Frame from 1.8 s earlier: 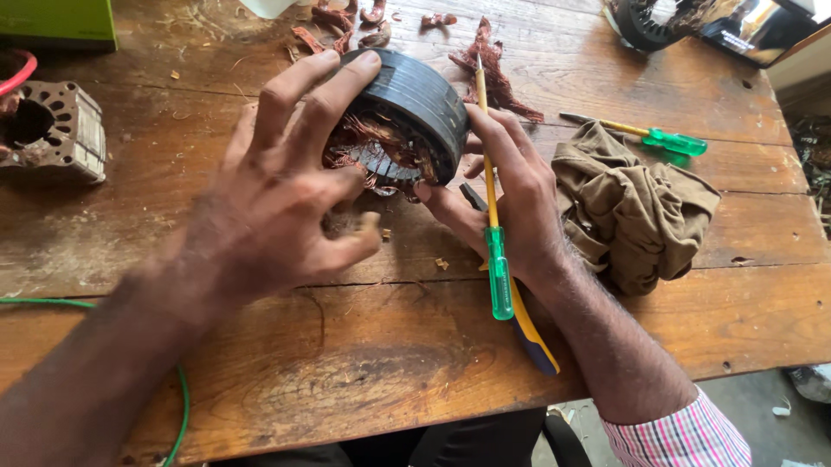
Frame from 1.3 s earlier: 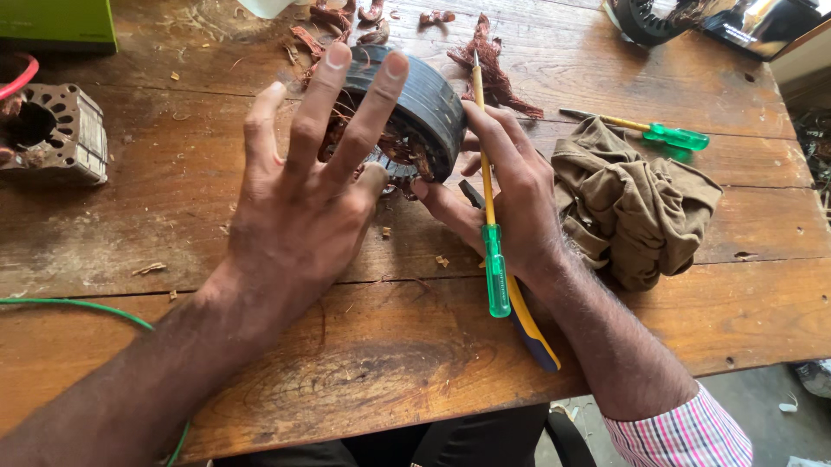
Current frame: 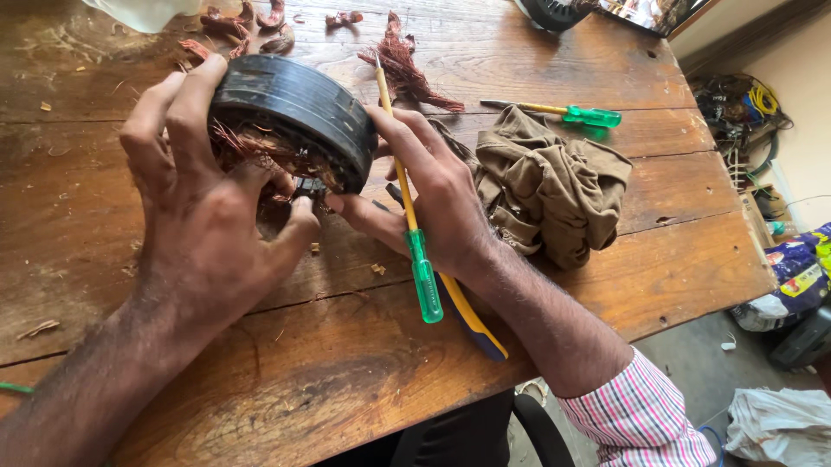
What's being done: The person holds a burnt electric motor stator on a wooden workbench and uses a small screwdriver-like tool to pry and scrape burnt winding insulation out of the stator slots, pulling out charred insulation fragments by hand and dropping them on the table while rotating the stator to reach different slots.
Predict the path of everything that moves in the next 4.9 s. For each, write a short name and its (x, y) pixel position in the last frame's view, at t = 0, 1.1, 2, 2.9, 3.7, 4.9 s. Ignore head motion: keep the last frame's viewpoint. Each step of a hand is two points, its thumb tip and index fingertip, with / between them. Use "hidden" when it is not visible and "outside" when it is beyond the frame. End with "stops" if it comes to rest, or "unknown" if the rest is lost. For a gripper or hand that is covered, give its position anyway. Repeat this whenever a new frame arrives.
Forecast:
left hand: (308, 205)/(264, 161) (270, 207)/(211, 154) (288, 195)/(262, 209) (305, 212)/(282, 163) (305, 196)/(272, 185) (279, 196)/(290, 180)
right hand: (332, 203)/(360, 101) (341, 196)/(364, 105) (346, 195)/(368, 105) (344, 192)/(365, 104) (340, 187)/(362, 97) (348, 193)/(367, 102)

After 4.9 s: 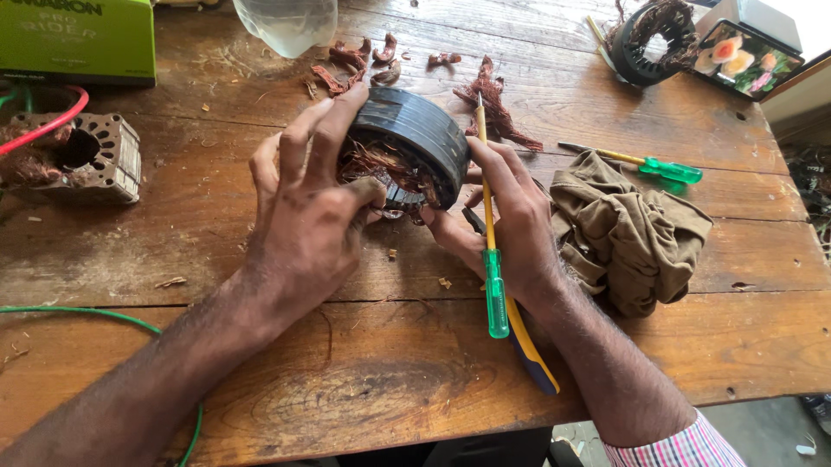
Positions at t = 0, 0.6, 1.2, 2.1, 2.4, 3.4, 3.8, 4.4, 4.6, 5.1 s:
black motor stator with burnt copper windings: (404, 149) (405, 151) (404, 144) (379, 193) (381, 172) (379, 189) (376, 188) (385, 188) (378, 189) (384, 199)
screwdriver with green handle and yellow shaft: (490, 230) (491, 230) (505, 224) (486, 232) (497, 226) (487, 243) (486, 241) (486, 239) (487, 242) (489, 229)
left hand: (369, 206)/(380, 194) (397, 248)/(369, 198) (398, 228)/(384, 202) (374, 258)/(365, 220) (399, 209)/(385, 187) (368, 240)/(357, 206) (306, 160)/(286, 153) (357, 224)/(385, 151) (343, 235)/(320, 155) (386, 243)/(348, 216)
right hand: (431, 212)/(463, 135) (434, 210)/(465, 137) (454, 180)/(478, 121) (448, 183)/(454, 148) (456, 173)/(462, 134) (421, 218)/(437, 138) (426, 214)/(437, 145) (429, 212)/(439, 142) (430, 210)/(440, 145) (436, 198)/(448, 137)

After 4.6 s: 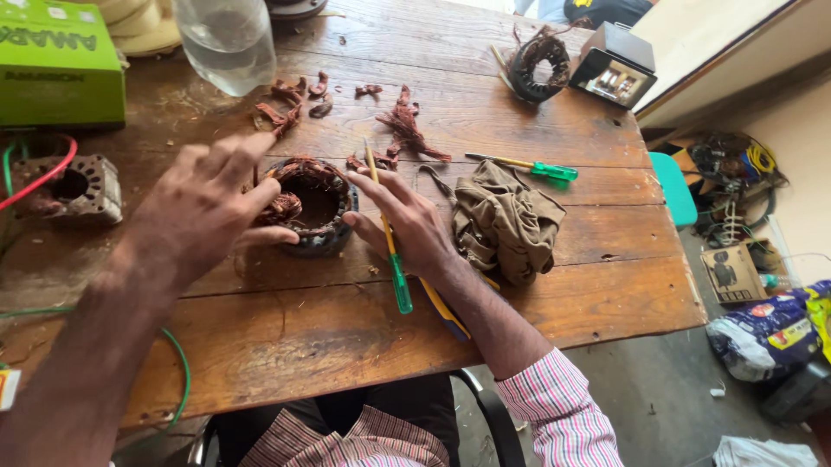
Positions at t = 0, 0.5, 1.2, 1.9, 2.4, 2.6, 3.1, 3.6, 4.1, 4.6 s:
black motor stator with burnt copper windings: (309, 205) (314, 213) (319, 219) (328, 225) (322, 219) (319, 220) (322, 222) (316, 223) (317, 234) (318, 212)
screwdriver with green handle and yellow shaft: (388, 239) (392, 229) (393, 243) (394, 234) (395, 238) (396, 239) (400, 246) (375, 275) (381, 281) (412, 235)
left hand: (287, 240)/(265, 181) (317, 244)/(288, 225) (343, 262)/(326, 217) (344, 217)/(320, 217) (316, 265)/(279, 214) (316, 272)/(250, 224) (326, 296)/(279, 204) (305, 286)/(299, 203) (316, 293)/(302, 252) (308, 201)/(291, 173)
right hand: (347, 218)/(349, 173) (352, 209)/(356, 166) (350, 221)/(348, 188) (356, 216)/(354, 182) (356, 214)/(354, 182) (358, 216)/(356, 184) (346, 243)/(350, 194) (345, 277)/(333, 217) (349, 283)/(342, 247) (356, 211)/(357, 174)

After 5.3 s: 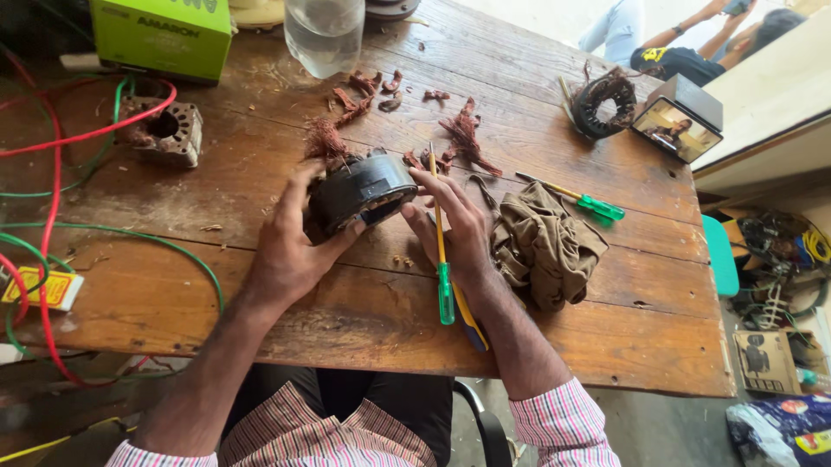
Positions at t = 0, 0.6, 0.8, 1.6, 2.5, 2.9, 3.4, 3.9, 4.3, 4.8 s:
black motor stator with burnt copper windings: (361, 193) (349, 206) (362, 190) (372, 182) (341, 172) (352, 159) stops
screwdriver with green handle and yellow shaft: (440, 244) (454, 240) (448, 238) (455, 239) (413, 287) (413, 270) (408, 268) (409, 261) stops
left hand: (362, 228)/(323, 163) (352, 227)/(345, 166) (375, 181)/(369, 136) (380, 213)/(363, 140) (347, 213)/(332, 146) (349, 210)/(348, 137) (345, 209)/(346, 140) (350, 202)/(341, 137) (345, 203)/(343, 134) (343, 203)/(341, 137)
right hand: (406, 205)/(416, 170) (430, 190)/(438, 163) (424, 190)/(431, 164) (434, 188)/(435, 171) (362, 239)/(353, 217) (366, 240)/(363, 216) (362, 238)/(358, 216) (366, 228)/(361, 203) (368, 233)/(359, 212) (365, 229)/(357, 210)

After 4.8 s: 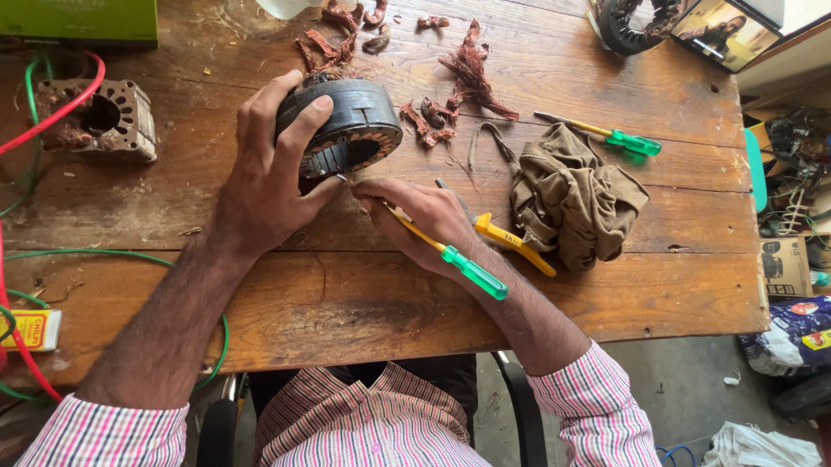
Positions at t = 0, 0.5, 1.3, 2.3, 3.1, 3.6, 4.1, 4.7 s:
left hand: (341, 178)/(326, 105) (338, 176)/(327, 102) (340, 173)/(324, 106) (341, 173)/(321, 106) (347, 177)/(324, 113) (345, 175)/(328, 159) (352, 179)/(342, 159) (353, 183)/(335, 166)
right hand: (371, 211)/(358, 189) (376, 213)/(362, 192) (371, 215)/(355, 189) (376, 208)/(366, 182) (381, 194)/(376, 170) (382, 209)/(371, 181) (389, 200)/(374, 180) (388, 204)/(370, 181)

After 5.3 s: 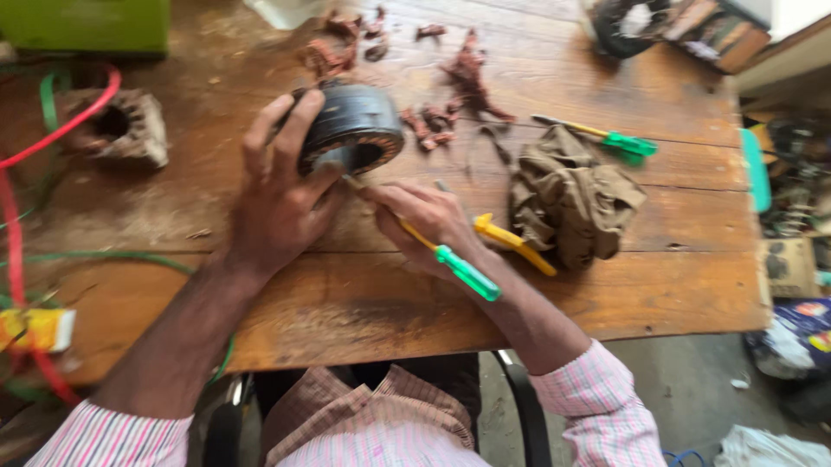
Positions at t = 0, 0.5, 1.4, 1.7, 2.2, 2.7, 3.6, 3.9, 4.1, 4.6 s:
screwdriver with green handle and yellow shaft: (427, 243) (422, 252) (425, 247) (423, 244) (419, 244) (418, 242) (439, 211) (449, 198) (444, 205) (446, 207)
left hand: (338, 183)/(337, 169) (338, 185)/(335, 171) (338, 176)/(336, 147) (342, 179)/(336, 151) (346, 179)/(332, 159) (357, 184)/(339, 158) (340, 181)/(334, 146) (342, 182)/(329, 149) (345, 182)/(332, 148) (349, 172)/(330, 140)
right hand: (378, 213)/(363, 194) (377, 221)/(359, 194) (387, 218)/(371, 187) (379, 213)/(359, 191) (372, 208)/(355, 186) (374, 204)/(356, 181) (380, 187)/(368, 175) (390, 172)/(371, 169) (388, 180)/(373, 177) (385, 179)/(372, 169)

